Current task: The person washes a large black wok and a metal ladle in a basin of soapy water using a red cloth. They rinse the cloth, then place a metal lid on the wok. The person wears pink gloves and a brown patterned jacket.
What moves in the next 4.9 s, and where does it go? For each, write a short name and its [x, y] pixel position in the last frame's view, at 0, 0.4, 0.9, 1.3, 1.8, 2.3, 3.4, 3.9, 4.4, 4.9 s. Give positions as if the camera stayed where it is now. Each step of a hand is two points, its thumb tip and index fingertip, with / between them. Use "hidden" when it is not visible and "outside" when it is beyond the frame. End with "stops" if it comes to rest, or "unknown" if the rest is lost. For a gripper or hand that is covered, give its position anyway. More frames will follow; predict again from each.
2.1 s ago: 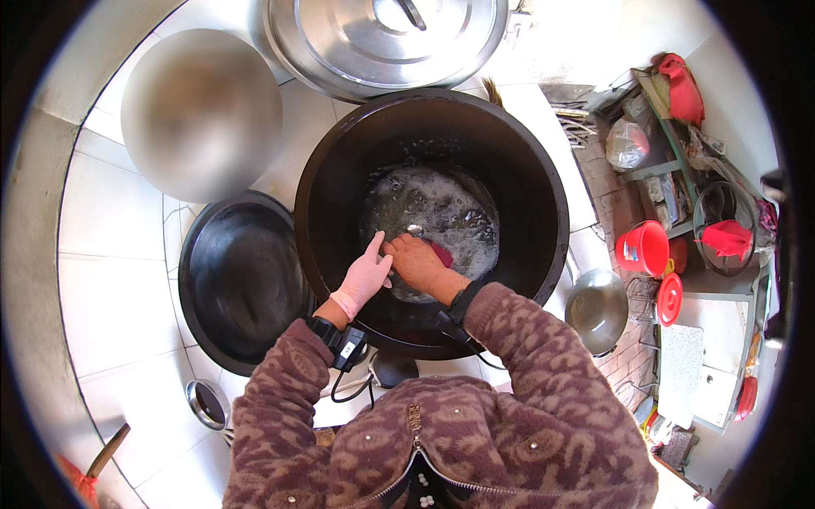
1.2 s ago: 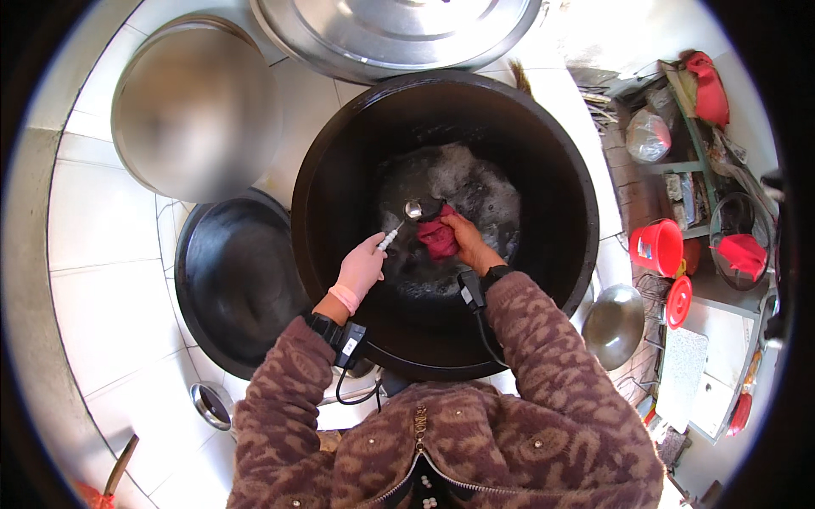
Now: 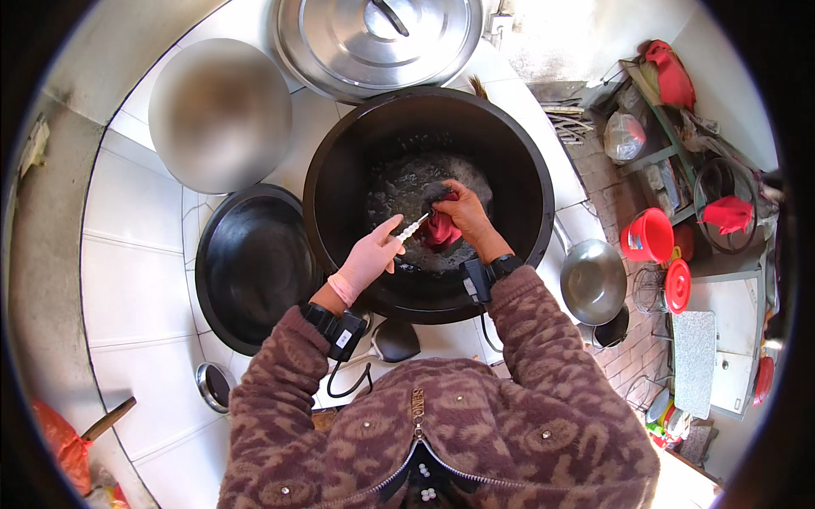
small metal spoon with white handle: [418, 224] [410, 228] [390, 223] [389, 223] [387, 224] [427, 343] hidden hidden [463, 330] [463, 330]
red and gray cloth: [441, 220] [429, 224] [455, 247] [395, 230] [442, 253] [452, 256] [387, 236] [383, 158] [481, 291] [421, 137]
left hand: [401, 239]/[404, 220] [403, 236]/[406, 225] [384, 234]/[387, 227] [391, 235]/[393, 233] [362, 241]/[372, 221] [414, 350]/[423, 341] [352, 243]/[356, 227] [355, 245]/[348, 217] [357, 235]/[348, 208] [351, 236]/[350, 214]
right hand: [430, 203]/[430, 186] [422, 202]/[423, 191] [440, 258]/[443, 246] [403, 240]/[404, 221] [448, 258]/[452, 248] [454, 240]/[455, 237] [374, 262]/[375, 242] [363, 167]/[383, 156] [492, 285]/[488, 282] [429, 130]/[430, 132]

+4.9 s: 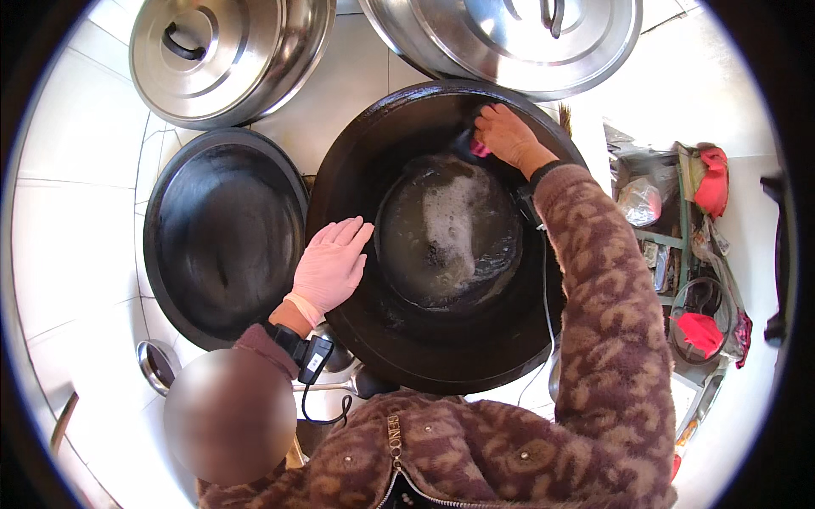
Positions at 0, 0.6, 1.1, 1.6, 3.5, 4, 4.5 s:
red and gray cloth: [478, 143] [563, 235] [479, 350] [374, 280] [479, 205] [413, 222] [373, 177]
left hand: [361, 257]/[367, 226] [358, 246]/[364, 217] [369, 238]/[371, 208] [372, 243]/[368, 207] unknown
right hand: [491, 141]/[491, 142] [588, 250]/[576, 239] [478, 366]/[486, 344] [371, 302]/[367, 277] [467, 237]/[468, 224] [387, 259]/[390, 236] [336, 210]/[340, 189]

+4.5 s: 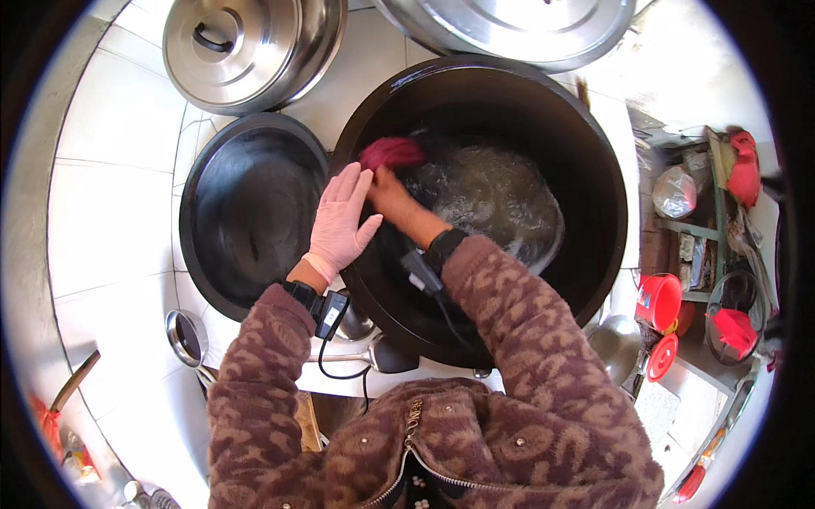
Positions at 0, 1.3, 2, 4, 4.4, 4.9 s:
red and gray cloth: [395, 153] [500, 197] [515, 203] [484, 263] [493, 243] [473, 250]
left hand: [380, 216]/[367, 171] [397, 252]/[392, 223] [399, 244]/[393, 217] [488, 267]/[498, 258] [482, 243]/[476, 193] [474, 225]/[494, 217]
right hand: [360, 184]/[364, 165] [490, 225]/[494, 207] [526, 207]/[520, 194] [486, 223]/[483, 208] [490, 226]/[496, 212] [477, 265]/[483, 248]

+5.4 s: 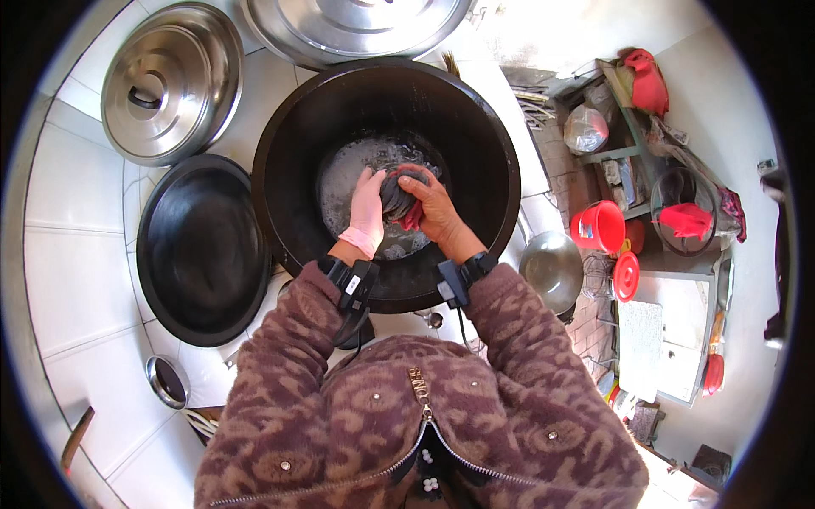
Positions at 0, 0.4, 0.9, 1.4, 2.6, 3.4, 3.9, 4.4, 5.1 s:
red and gray cloth: [402, 197] [389, 196] [401, 177] [410, 193] [368, 181] [391, 196] hidden hidden [326, 210]
left hand: [379, 171]/[377, 165] [374, 175]/[397, 178] [397, 166]/[391, 135] [413, 194]/[426, 160] [344, 180]/[351, 174] [382, 191]/[401, 160] [406, 229]/[423, 203] [407, 236]/[431, 215] [312, 187]/[315, 158]
right hand: [403, 179]/[401, 166] [388, 181]/[397, 171] [410, 155]/[403, 154] [405, 160]/[387, 164] [373, 179]/[374, 170] [385, 178]/[370, 178] [379, 231]/[370, 238] [377, 246]/[372, 250] [383, 209]/[380, 186]

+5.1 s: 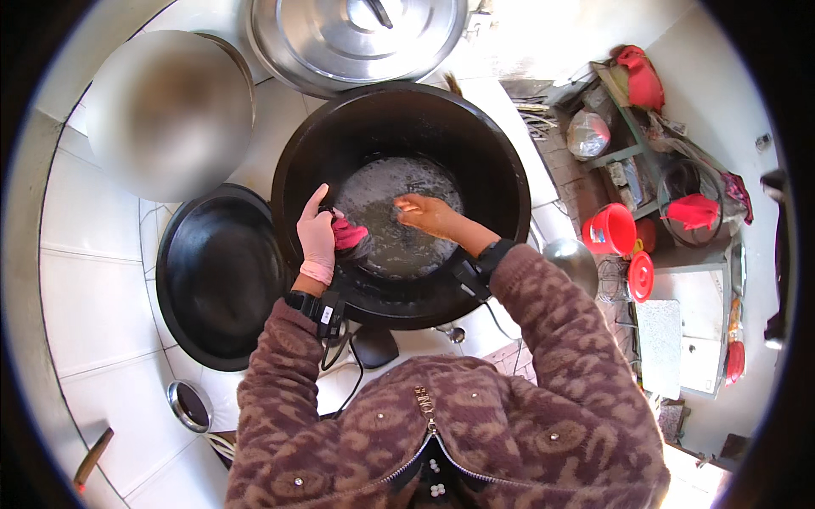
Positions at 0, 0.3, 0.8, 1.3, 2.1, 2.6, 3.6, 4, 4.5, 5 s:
red and gray cloth: [345, 233] [446, 262] [518, 318] [518, 318] hidden hidden [512, 309] [554, 213] [526, 91] [516, 87]
large steel lid with black handle: [363, 22] [363, 22] [363, 22] [363, 22] [363, 22] [363, 22] [363, 22] [363, 22] [363, 22] outside
left hand: [331, 212]/[331, 183] [431, 234]/[434, 205] [531, 275]/[533, 252] [664, 356]/[684, 325] [665, 382]/[688, 389] [666, 372]/[688, 378] [458, 334]/[462, 316] [482, 181]/[471, 138] [354, 19]/[344, 23] outside/[377, 0]
right hand: [400, 229]/[395, 207] [445, 291]/[456, 243] [593, 279]/[575, 259] [725, 277]/[723, 263] [738, 320]/[740, 308] [728, 304]/[728, 294] [505, 286]/[499, 274] [534, 196]/[515, 183] [513, 112]/[493, 102] [514, 114]/[493, 108]

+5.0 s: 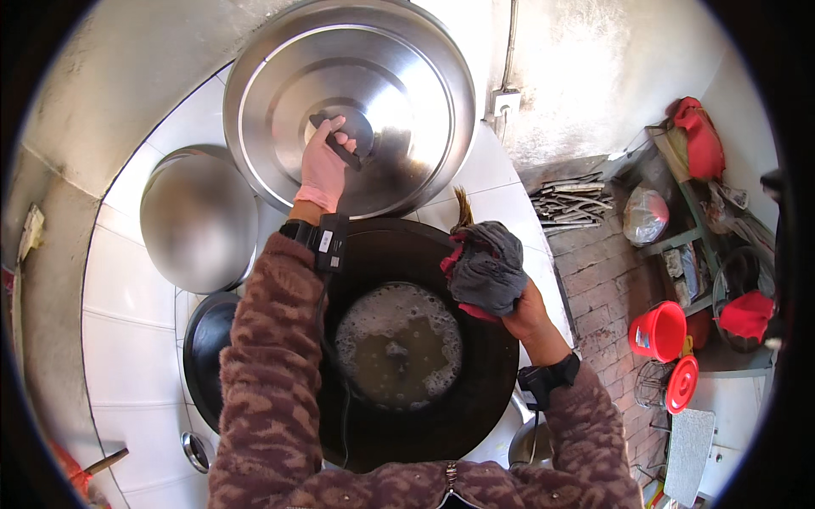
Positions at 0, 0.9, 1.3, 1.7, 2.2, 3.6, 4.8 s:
red and gray cloth: [485, 270] outside outside [449, 469] [397, 334] [419, 348] [471, 441]
large steel lid with black handle: [346, 122] [354, 354] [370, 355] stops
left hand: [324, 121]/[342, 121] [345, 311]/[341, 332] [362, 326]/[358, 343] [348, 321]/[342, 301] [365, 345]/[368, 315] [366, 336]/[366, 306] [363, 321]/[366, 291]
right hand: [513, 267]/[490, 256] [623, 414]/[607, 387] [601, 435]/[588, 411] [491, 395]/[492, 357] [413, 336]/[409, 300] [436, 327]/[441, 296] [473, 404]/[504, 374]

